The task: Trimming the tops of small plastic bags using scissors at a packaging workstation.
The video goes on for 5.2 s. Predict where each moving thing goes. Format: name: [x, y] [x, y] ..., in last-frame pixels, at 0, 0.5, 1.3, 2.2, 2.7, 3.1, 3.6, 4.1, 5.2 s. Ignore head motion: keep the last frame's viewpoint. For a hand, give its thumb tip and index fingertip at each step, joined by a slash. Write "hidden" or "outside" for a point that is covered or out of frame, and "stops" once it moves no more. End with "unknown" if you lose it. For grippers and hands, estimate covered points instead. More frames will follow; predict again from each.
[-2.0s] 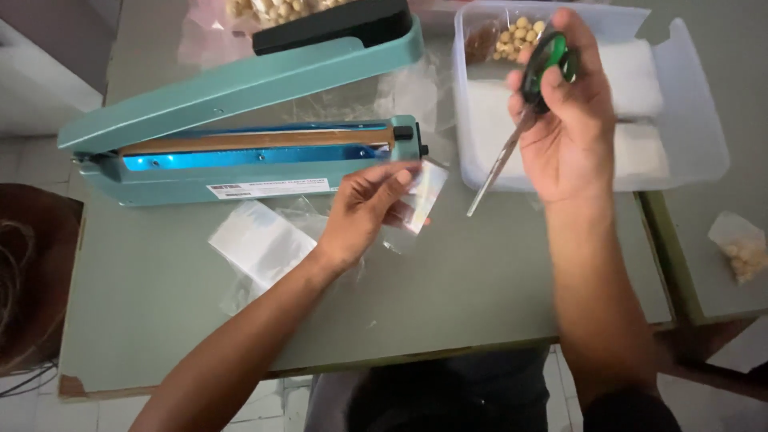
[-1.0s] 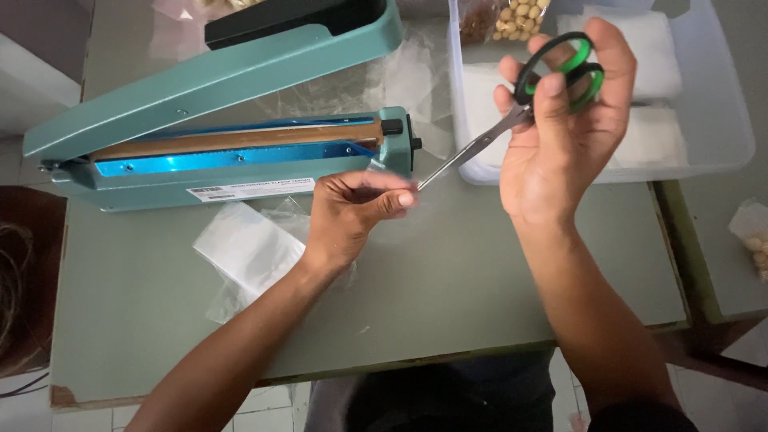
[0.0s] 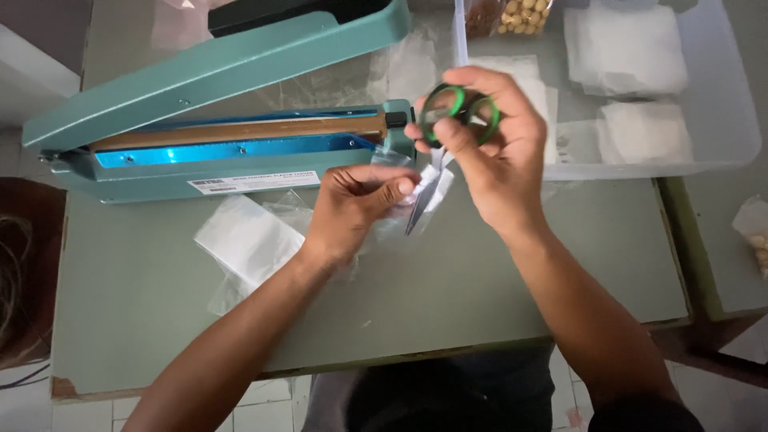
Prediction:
green and black scissors: [443, 150] [421, 174] [435, 154] [427, 170] [432, 166] [437, 165] [687, 150] [674, 155] [396, 298]
small clear plastic bag: [414, 192] [401, 204] [416, 203] [427, 208] [433, 208] [430, 214] [435, 203] [597, 116] hidden
left hand: [410, 183]/[416, 175] [403, 176]/[403, 164] [432, 225]/[435, 214] [429, 216]/[453, 207] [424, 209]/[453, 194] [424, 210]/[451, 202] [425, 204]/[442, 196] [446, 246]/[455, 195] [246, 280]/[193, 236]
right hand: [438, 122]/[446, 84] [411, 165]/[405, 109] [441, 120]/[437, 87] [435, 128]/[424, 111] [445, 114]/[434, 101] [449, 118]/[432, 100] [746, 20]/[717, 34] [608, 138]/[611, 138] [396, 271]/[409, 274]

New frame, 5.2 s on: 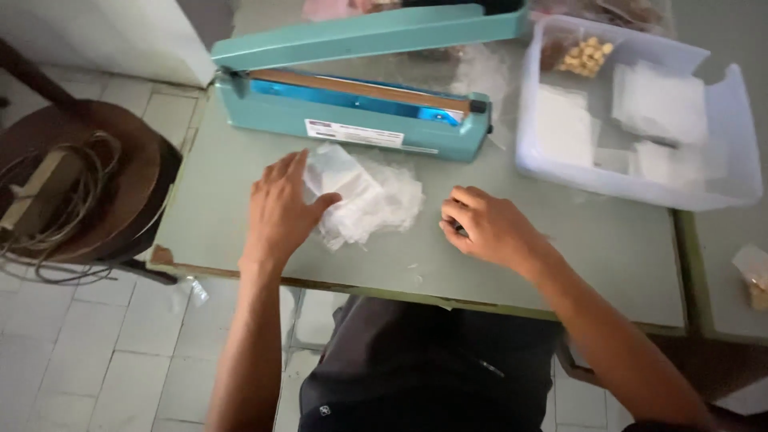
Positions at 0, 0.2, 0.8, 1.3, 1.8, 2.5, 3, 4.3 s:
green and black scissors: [460, 226] [444, 210] [482, 234] stops
stack of clear plastic bags: [343, 180] [343, 180] [345, 179] [351, 156] [390, 210] [401, 252] [391, 242] [384, 251]
small clear plastic bag: hidden hidden hidden hidden hidden [435, 251] [432, 267] [453, 264]
left hand: [337, 196]/[305, 154] [337, 201]/[305, 150] [333, 202]/[319, 171] [350, 195]/[250, 136] [383, 201]/[384, 188] [440, 255]/[420, 243] [433, 257]/[418, 248] [423, 259]/[416, 249]
right hand: [449, 224]/[459, 228] [435, 213]/[438, 205] [373, 196]/[375, 172] [369, 168]/[375, 168] [392, 231]/[402, 235] [442, 243]/[453, 231] [483, 223]/[489, 202] [456, 261]/[463, 225]

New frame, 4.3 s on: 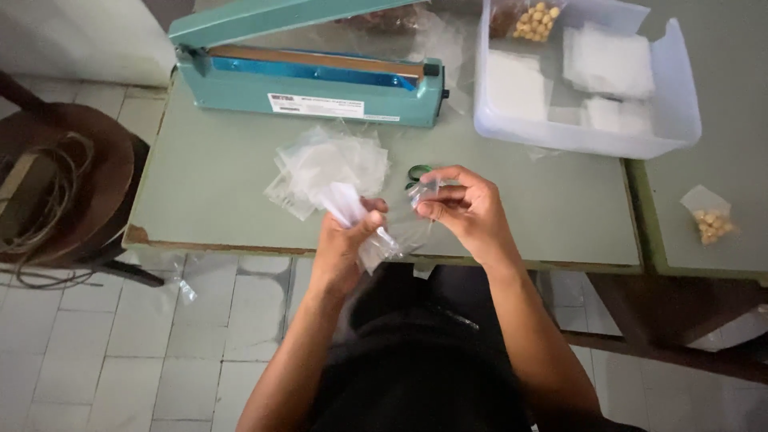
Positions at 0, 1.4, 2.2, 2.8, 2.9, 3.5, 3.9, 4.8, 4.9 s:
green and black scissors: [422, 176] [422, 176] [429, 185] [506, 174] [508, 184] [507, 188] [500, 168] [446, 197] [437, 201]
stack of clear plastic bags: [349, 210] [369, 216] [362, 215] [354, 214] [356, 214] [352, 231] [360, 216] [367, 223] [365, 222]
small clear plastic bag: [414, 216] [431, 251] [406, 221] [413, 239] [413, 240] [422, 235] stops
left hand: [386, 213]/[380, 206] [397, 226]/[395, 211] [412, 219]/[400, 222] [403, 210]/[392, 207] [402, 212]/[390, 208] [420, 234]/[400, 229] [417, 216]/[403, 214] [415, 212]/[405, 213] [413, 209]/[404, 210]
right hand: [415, 210]/[420, 178] [452, 233]/[455, 238] [434, 200]/[438, 171] [479, 180]/[492, 174] [477, 192]/[496, 182] [497, 187]/[503, 185] [486, 165]/[512, 158] [434, 203]/[455, 143] [432, 195]/[447, 140]

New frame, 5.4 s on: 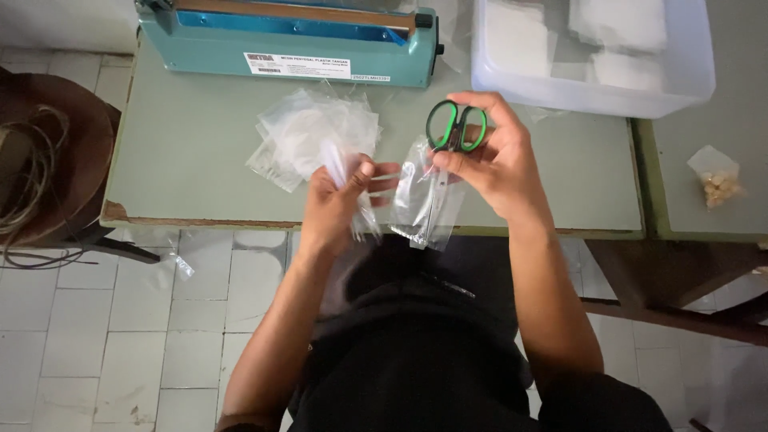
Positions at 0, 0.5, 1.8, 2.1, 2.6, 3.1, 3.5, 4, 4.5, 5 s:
green and black scissors: [448, 156] [443, 144] [489, 158] [478, 216] [549, 135] [672, 111] [663, 111] [468, 214] [450, 239] [457, 245]
stack of clear plastic bags: [349, 186] [378, 196] [374, 194] [364, 195] [373, 189] [368, 197] [383, 190] [377, 200] [383, 212] [367, 207]
small clear plastic bag: [427, 197] [432, 202] [426, 216] [430, 200] [496, 128] hidden hidden hidden hidden hidden
left hand: [374, 160]/[376, 167] [422, 207]/[372, 203] [426, 204]/[392, 202] [425, 195]/[385, 204] [421, 190]/[392, 201] [379, 171]/[383, 159] [382, 174]/[396, 155] [391, 175]/[394, 175] [414, 204]/[416, 191] [412, 205]/[403, 198]
right hand: [431, 161]/[452, 96] [445, 117]/[445, 77] [481, 175]/[478, 115] [470, 231]/[445, 195] [539, 137]/[530, 102] [663, 64]/[655, 70] [642, 116]/[645, 89] [436, 228]/[435, 194] [424, 250]/[419, 198] [437, 256]/[425, 211]

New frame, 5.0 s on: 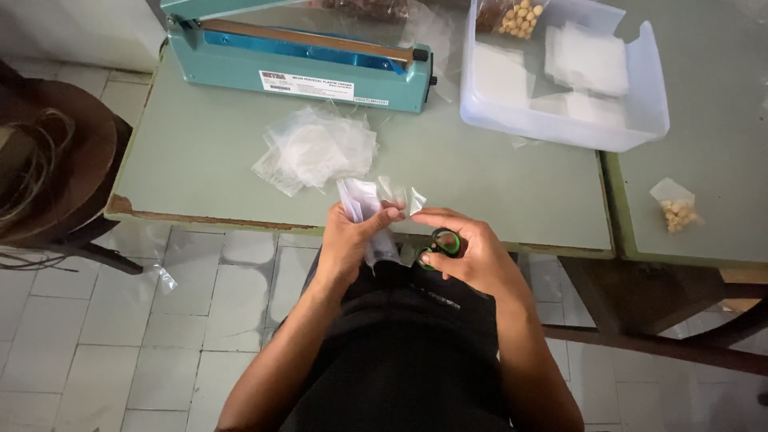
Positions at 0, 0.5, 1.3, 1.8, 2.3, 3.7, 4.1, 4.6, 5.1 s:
green and black scissors: [443, 250] [456, 294] [474, 273] [510, 205] [476, 171] [434, 199] [442, 188] [431, 202] [501, 161]
stack of clear plastic bags: [362, 211] [370, 278] [374, 244] [357, 226] [360, 231] [382, 244] stops
small clear plastic bag: [402, 204] [401, 282] [422, 271] [408, 230] [413, 235] [423, 234] [426, 230] [424, 239] [419, 242]
left hand: [404, 210]/[396, 206] [394, 259]/[386, 258] [413, 246]/[402, 238] [405, 230]/[387, 221] [417, 240]/[396, 225] [425, 259]/[411, 249] [420, 256]/[411, 249] [420, 249]/[412, 250] [413, 252]/[412, 250]
right hand: [425, 259]/[415, 217] [441, 305]/[415, 277] [455, 287]/[431, 253] [522, 186]/[533, 166] [504, 137]/[509, 122] [429, 171]/[422, 151] [448, 157]/[457, 148] [427, 173]/[421, 156] [525, 132]/[530, 117]

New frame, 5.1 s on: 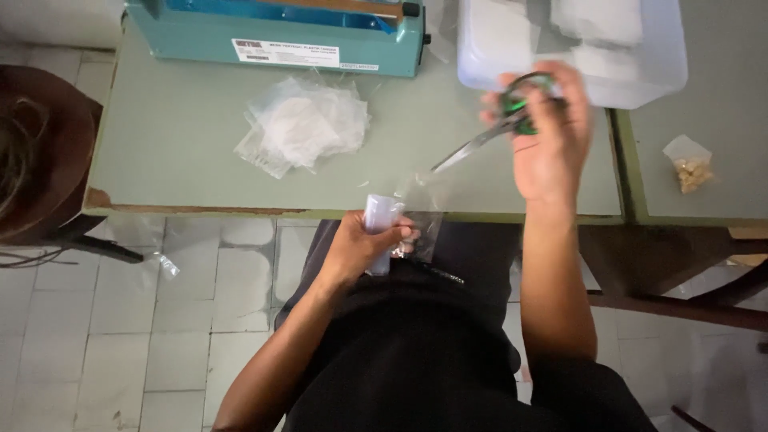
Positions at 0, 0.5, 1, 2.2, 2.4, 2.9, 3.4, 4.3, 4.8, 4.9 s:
green and black scissors: [504, 125] [488, 178] [673, 71] [451, 173] [419, 193] [418, 180] [451, 178] [477, 189] [475, 194] [470, 195]
stack of clear plastic bags: [380, 226] [387, 216] [385, 229] [362, 213] [365, 215] [373, 213] [382, 260] [362, 239] [339, 206] [334, 203]
small clear plastic bag: hidden hidden hidden hidden hidden [391, 209] [407, 204] [431, 190] [427, 188] [424, 192]
left hand: [412, 230]/[412, 227] [419, 218]/[421, 214] [408, 220]/[413, 219] [371, 191]/[377, 183] [364, 184]/[370, 197] [389, 196]/[385, 185] [391, 234]/[393, 233] [375, 222]/[388, 208] [348, 207]/[351, 172] [340, 198]/[345, 169]
right hand: [531, 90]/[537, 71] [450, 191]/[440, 173] [665, 10]/[656, 27] [413, 172]/[406, 157] [374, 196]/[382, 169] [386, 179]/[393, 178] [415, 185]/[422, 180] [448, 157]/[451, 164] [442, 160]/[444, 166] [436, 160]/[438, 167]

